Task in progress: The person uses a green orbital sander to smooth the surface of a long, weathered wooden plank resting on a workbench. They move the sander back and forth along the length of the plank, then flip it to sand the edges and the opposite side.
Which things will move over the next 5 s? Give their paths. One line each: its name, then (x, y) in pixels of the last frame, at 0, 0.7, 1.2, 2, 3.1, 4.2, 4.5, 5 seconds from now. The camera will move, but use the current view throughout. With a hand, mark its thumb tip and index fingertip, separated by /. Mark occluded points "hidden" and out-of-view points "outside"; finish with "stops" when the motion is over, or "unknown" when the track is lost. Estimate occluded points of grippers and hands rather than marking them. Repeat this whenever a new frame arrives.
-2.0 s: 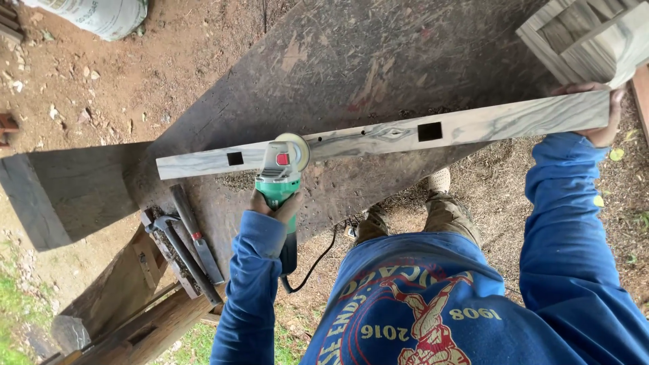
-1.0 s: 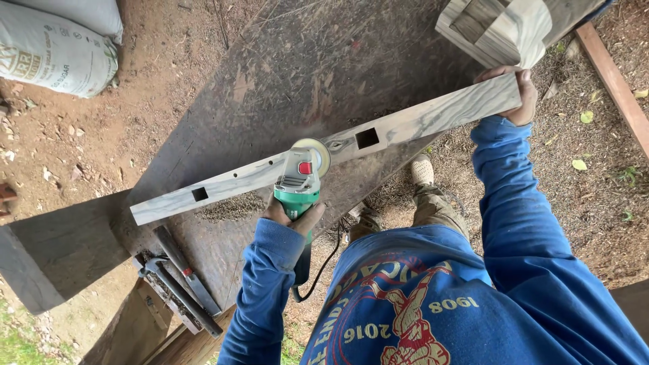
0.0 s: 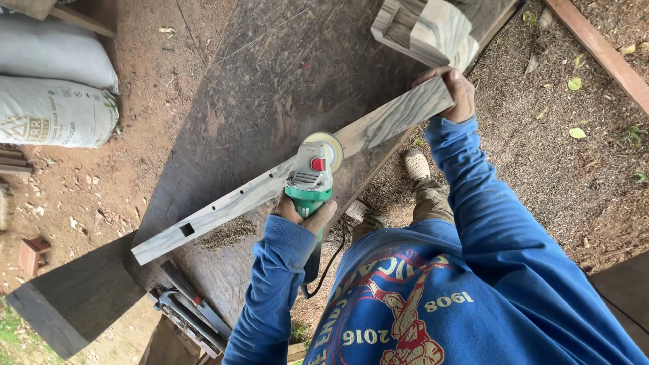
green power sander: (309, 192) (350, 173) (379, 155) (380, 155) (334, 176) (347, 171) (380, 150) (403, 134)
long wooden plank with mortise holes: (286, 176) (298, 173) (299, 170) (295, 167) (287, 165) (283, 169) stops
left hand: (332, 207)/(310, 184) (373, 191)/(347, 163) (406, 172)/(375, 144) (406, 171)/(375, 148) (360, 191)/(334, 166) (371, 185)/(347, 163) (404, 168)/(372, 146) (427, 156)/(383, 137)
right hand: (459, 72)/(424, 81) (451, 77)/(418, 86) (446, 78)/(415, 86) (445, 75)/(413, 84) (450, 62)/(418, 72) (444, 66)/(414, 76) (442, 69)/(412, 77) (435, 65)/(407, 76)

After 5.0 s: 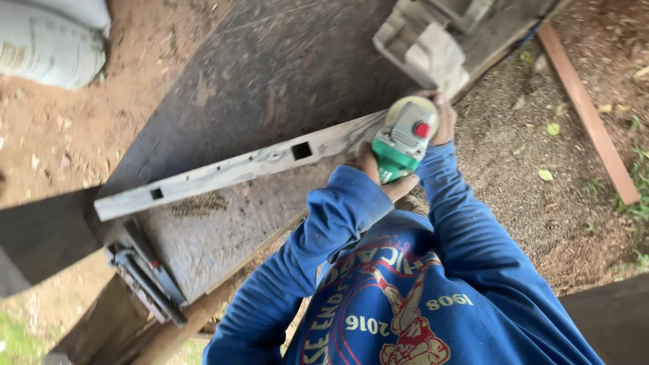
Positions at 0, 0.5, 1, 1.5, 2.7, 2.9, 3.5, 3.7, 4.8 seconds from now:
green power sander: (396, 155) (357, 170) (315, 175) (295, 179) (244, 194) (234, 196) (200, 217) (216, 264) (256, 319)
long wooden plank with mortise holes: (272, 159) (267, 161) (265, 157) (266, 152) (319, 131) (309, 135) (299, 132) (291, 136) (226, 130)
left hand: (413, 182)/(377, 153) (376, 192)/(343, 163) (337, 195)/(311, 171) (315, 195)/(292, 176) (261, 209)/(238, 197) (253, 210)/(237, 195) (221, 223)/(208, 215) (227, 264)/(216, 255) (264, 313)/(259, 309)
right hand: (441, 95)/(413, 98) (449, 97)/(419, 96) (455, 91)/(425, 88) (466, 83)/(437, 80) (485, 57)/(460, 51) (475, 67)/(459, 56) (487, 53)/(469, 50) (428, 69)/(429, 77) (381, 161)/(379, 161)

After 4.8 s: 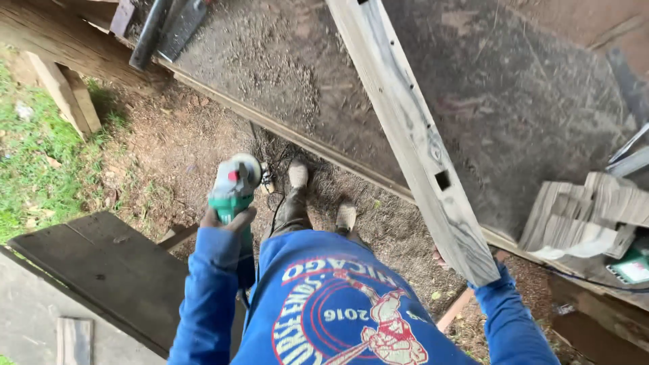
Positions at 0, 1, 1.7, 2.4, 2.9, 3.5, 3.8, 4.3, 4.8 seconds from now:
green power sander: (231, 205) (142, 282) (181, 272) (206, 255) (217, 248) (231, 244) (226, 248) (219, 247) (225, 240)
long wooden plank with mortise holes: (398, 96) (264, 52) (197, 100) (213, 124) (230, 127) (236, 123) (243, 126) (237, 130) (231, 129)
left hand: (250, 214)/(239, 201) (160, 282)/(148, 268) (182, 271)/(191, 259) (206, 252)/(212, 240) (215, 244)/(226, 233) (228, 239)/(242, 233) (221, 244)/(236, 237) (214, 245)/(233, 235) (221, 236)/(236, 229)
right hand: (437, 254)/(420, 245) (242, 208)/(249, 175) (207, 194)/(181, 170) (219, 200)/(197, 174) (233, 198)/(211, 170) (238, 192)/(217, 164) (244, 193)/(223, 166) (241, 196)/(220, 170) (236, 193)/(215, 169)

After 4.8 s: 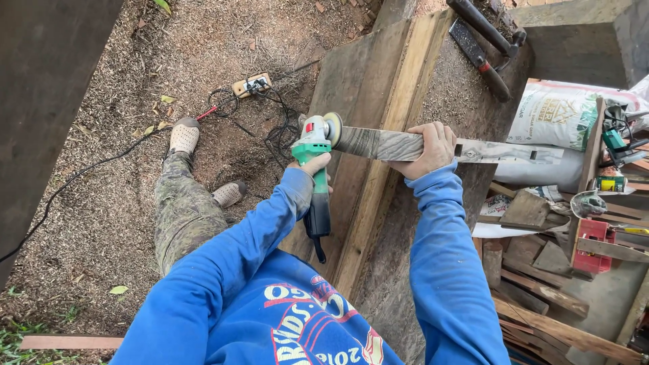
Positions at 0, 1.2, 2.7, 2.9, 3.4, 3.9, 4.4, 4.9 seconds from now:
green power sander: (312, 157) (334, 168) (336, 160) (343, 164) (324, 154) (309, 142) (305, 139) (310, 134)
long wooden plank with mortise holes: (479, 151) (485, 144) (497, 144) (501, 146) (496, 149) (499, 154) (517, 131) (514, 103)
left hand: (327, 158)/(323, 157) (352, 177)/(347, 175) (351, 165)/(346, 159) (361, 171)/(355, 162) (339, 156)/(337, 160) (325, 143)/(322, 145) (318, 148)/(312, 148) (324, 154)/(319, 139)
right hand: (388, 157)/(412, 134) (390, 147)/(416, 124) (395, 145)/(425, 122) (394, 145)/(426, 122) (394, 148)/(425, 126) (403, 149)/(434, 132) (410, 149)/(437, 130) (409, 144)/(426, 121)

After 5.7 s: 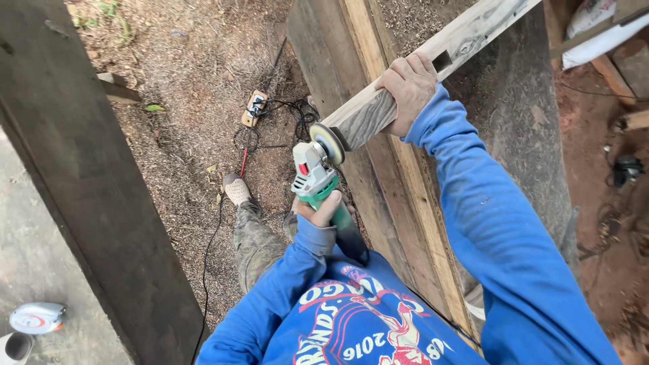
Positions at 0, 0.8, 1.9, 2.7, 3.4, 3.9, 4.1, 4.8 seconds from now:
green power sander: (321, 193) (316, 173) (261, 205) (242, 222) (250, 217) (231, 210) (241, 219) (235, 216)
long wooden plank with mortise holes: (482, 25) (454, 19) (473, 19) (484, 58) (507, 101) (536, 103) (552, 101) (513, 120)
left hand: (337, 195)/(334, 185) (321, 169)/(332, 175) (284, 206)/(293, 212) (254, 194)/(264, 202) (268, 200)/(276, 206) (273, 205)/(281, 210) (265, 207)/(274, 211) (240, 207)/(249, 208)
right hand: (373, 120)/(381, 86) (361, 98)/(372, 61) (380, 121)/(418, 81) (428, 167)/(394, 162) (456, 225)/(498, 214) (545, 224)/(585, 203) (569, 203)/(622, 167) (515, 144)/(548, 113)

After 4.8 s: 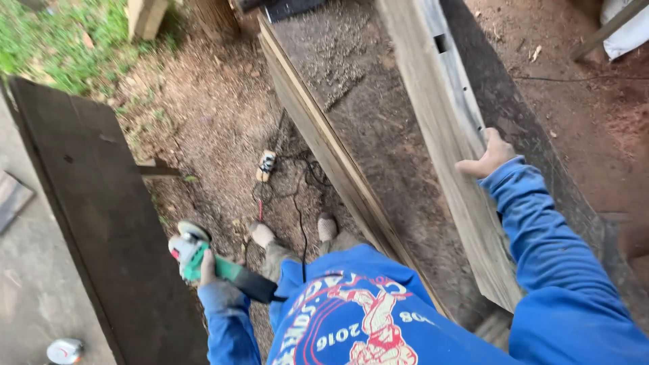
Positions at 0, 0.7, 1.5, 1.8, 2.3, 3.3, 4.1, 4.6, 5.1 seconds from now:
green power sander: (203, 263) (212, 260) (174, 220) (222, 184) (260, 177) (263, 176) (259, 178) (266, 179) (260, 176)
long wooden plank with mortise holes: (456, 142) (420, 151) (380, 152) (387, 182) (380, 188) (381, 190) stops
left hand: (207, 253)/(218, 254) (215, 251)/(224, 253) (183, 213)/(186, 213) (230, 183)/(234, 182) (269, 181)/(272, 184) (273, 178)/(274, 181) (270, 176)/(271, 181) (273, 182)/(277, 186) (271, 179)/(273, 183)
right hand: (462, 164)/(487, 132) (435, 169)/(433, 132) (301, 140)/(307, 117) (320, 172)/(324, 148) (322, 180)/(334, 159) (325, 184)/(336, 163) stops

